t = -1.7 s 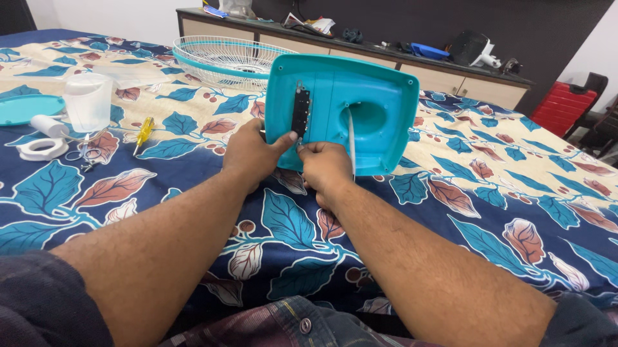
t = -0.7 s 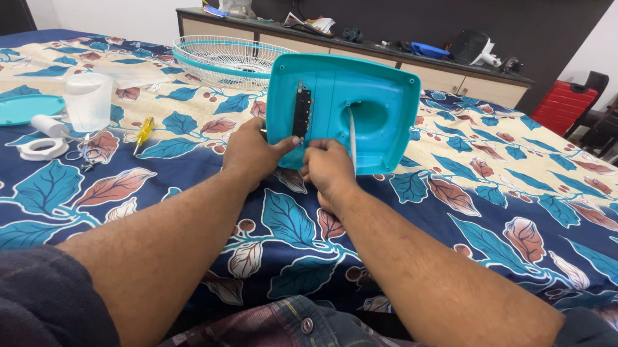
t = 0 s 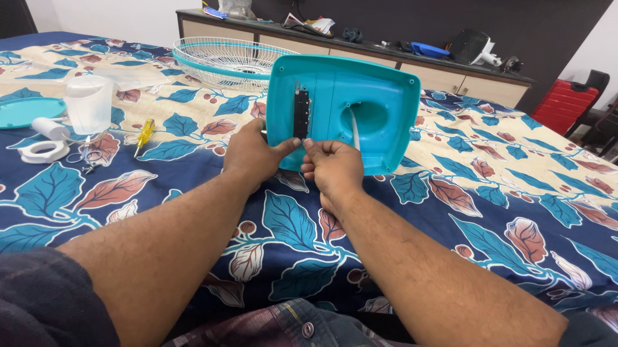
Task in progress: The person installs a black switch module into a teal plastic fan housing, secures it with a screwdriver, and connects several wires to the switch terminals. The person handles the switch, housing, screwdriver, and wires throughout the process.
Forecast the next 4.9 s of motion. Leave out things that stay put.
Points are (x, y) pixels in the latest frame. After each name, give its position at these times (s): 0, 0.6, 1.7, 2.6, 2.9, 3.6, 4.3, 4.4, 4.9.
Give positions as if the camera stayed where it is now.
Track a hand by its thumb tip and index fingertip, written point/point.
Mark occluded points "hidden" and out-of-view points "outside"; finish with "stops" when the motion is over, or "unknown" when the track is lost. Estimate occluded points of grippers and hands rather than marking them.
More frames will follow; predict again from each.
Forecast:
yellow screwdriver: (145, 135) (145, 135) (145, 135) (145, 135) (145, 135) (227, 167) (300, 196) (303, 196) (306, 195)
left hand: (297, 144)/(275, 135) (298, 143)/(274, 133) (291, 147)/(273, 133) (292, 147)/(272, 137) (292, 148)/(273, 139) (145, 138)/(144, 137) (279, 194)/(296, 187) (286, 190)/(302, 185) (291, 153)/(286, 143)
right hand: (307, 142)/(307, 152) (304, 149)/(306, 150) (294, 146)/(298, 150) stops

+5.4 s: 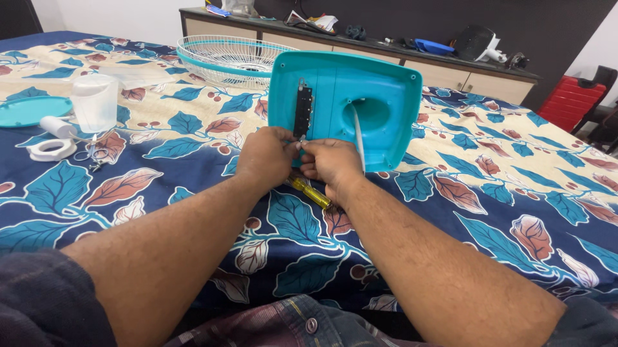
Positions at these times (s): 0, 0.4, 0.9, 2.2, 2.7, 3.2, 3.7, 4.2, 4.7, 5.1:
yellow screwdriver: (310, 192) (310, 192) (328, 174) (301, 179) (301, 173) (293, 174) (289, 176) (292, 174) (314, 178) (312, 181)
left hand: (297, 146)/(292, 139) (296, 145)/(291, 140) (295, 147)/(291, 142) (296, 146)/(290, 141) (296, 145)/(289, 140) (294, 145)/(289, 137) (294, 148)/(284, 122) (272, 146)/(260, 119) (295, 157)/(284, 136) (296, 157)/(290, 137)
right hand: (304, 143)/(301, 149) (295, 168)/(310, 166) (323, 165)/(323, 174) (305, 164)/(300, 166) (298, 156)/(294, 169) (301, 163)/(289, 169) (299, 160)/(290, 164) (292, 166)/(286, 172) (311, 167)/(302, 159) (311, 161)/(305, 171)

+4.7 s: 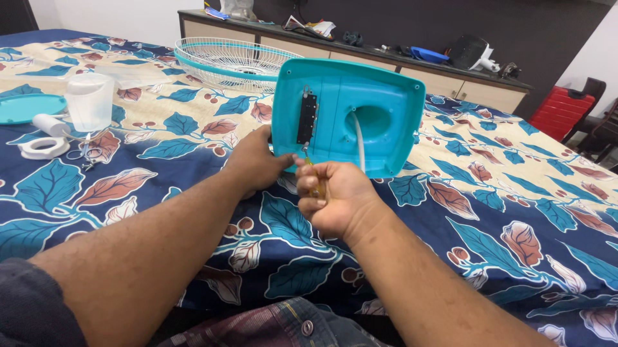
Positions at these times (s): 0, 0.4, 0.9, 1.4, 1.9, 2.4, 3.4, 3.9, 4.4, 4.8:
yellow screwdriver: (313, 180) (311, 184) (301, 177) (298, 179) (298, 175) (296, 176) (295, 182) (293, 178) stops
left hand: (295, 159)/(284, 139) (295, 159)/(290, 139) (299, 163)/(276, 112) (299, 200)/(263, 100) (296, 192)/(266, 105) (293, 198)/(266, 104) (294, 207)/(275, 105) (292, 201)/(275, 105) (292, 196)/(274, 107) (291, 195)/(273, 107)
right hand: (310, 170)/(301, 162) (310, 164)/(304, 174) (310, 155)/(292, 159) (297, 150)/(288, 166) (305, 154)/(291, 168) (305, 163)/(291, 165) (302, 167)/(291, 170) (300, 164)/(287, 170) (292, 162)/(286, 168) (300, 158)/(286, 168)

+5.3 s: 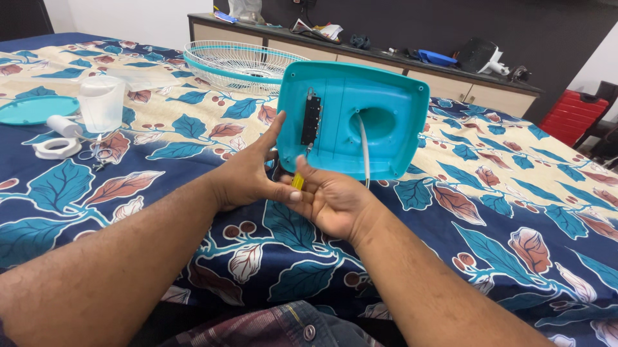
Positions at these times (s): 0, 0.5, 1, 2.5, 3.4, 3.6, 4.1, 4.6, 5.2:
yellow screwdriver: (298, 179) (298, 179) (298, 181) (299, 179) (294, 180) (276, 122) (192, 114) (183, 115) (170, 117)
left hand: (297, 199)/(280, 113) (295, 200)/(282, 115) (295, 199)/(285, 114) (298, 191)/(282, 118) (276, 140)/(280, 149) (242, 111)/(248, 114) (182, 114)/(194, 118) (205, 122)/(204, 127) (188, 146)/(165, 132)
right hand: (305, 162)/(293, 173) (309, 167)/(293, 169) (305, 161)/(294, 173) (308, 166)/(297, 172) (295, 160)/(287, 175) (358, 128)/(348, 142) (392, 144)/(409, 152) (382, 161)/(392, 160) (384, 164)/(395, 163)

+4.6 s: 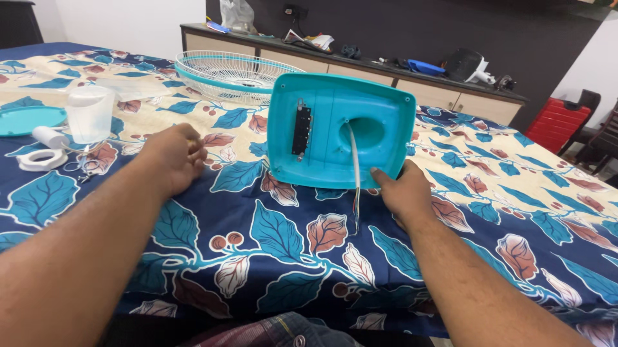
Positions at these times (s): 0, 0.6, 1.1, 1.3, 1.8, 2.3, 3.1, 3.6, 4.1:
yellow screwdriver: (175, 132) (162, 136) stops
left hand: (198, 135)/(197, 139) (181, 159)/(158, 145) (181, 157)/(162, 134) (230, 142)/(222, 130) (308, 126)/(293, 101) (309, 136)/(296, 109) (308, 108)/(304, 108) (308, 111)/(299, 104) (317, 130)/(296, 102)

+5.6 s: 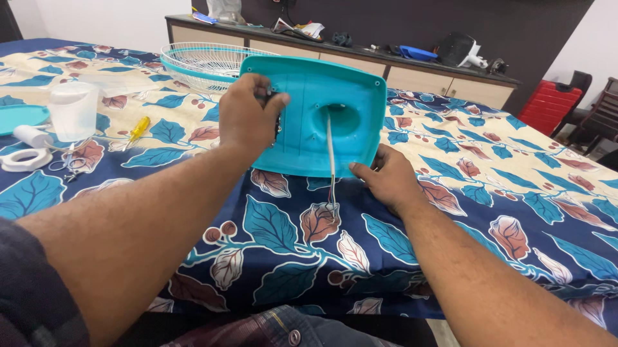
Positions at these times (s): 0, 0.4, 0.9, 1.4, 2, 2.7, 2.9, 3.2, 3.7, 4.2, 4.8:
white cable with thin wires: (332, 163) (332, 163) (332, 163) (332, 163) (308, 159) (313, 146) (320, 145) (332, 146) (326, 143) stops
left hand: (284, 98)/(268, 88) (281, 116)/(264, 91) (245, 124)/(235, 124) (232, 143)/(224, 146) (299, 163)/(283, 161) (283, 162)/(279, 174) (279, 153)/(272, 172) (267, 143)/(262, 167) (277, 159)/(273, 163) (274, 149)/(274, 166) (291, 164)/(282, 173)
right hand: (352, 167)/(357, 161) (349, 167)/(356, 160) (355, 151)/(367, 152) (358, 144)/(372, 157) (311, 186)/(310, 173) (298, 166)/(303, 167) (308, 161)/(311, 168) (321, 158)/(320, 168) (310, 163)/(313, 166) (296, 167)/(300, 167) (305, 161)/(307, 168)

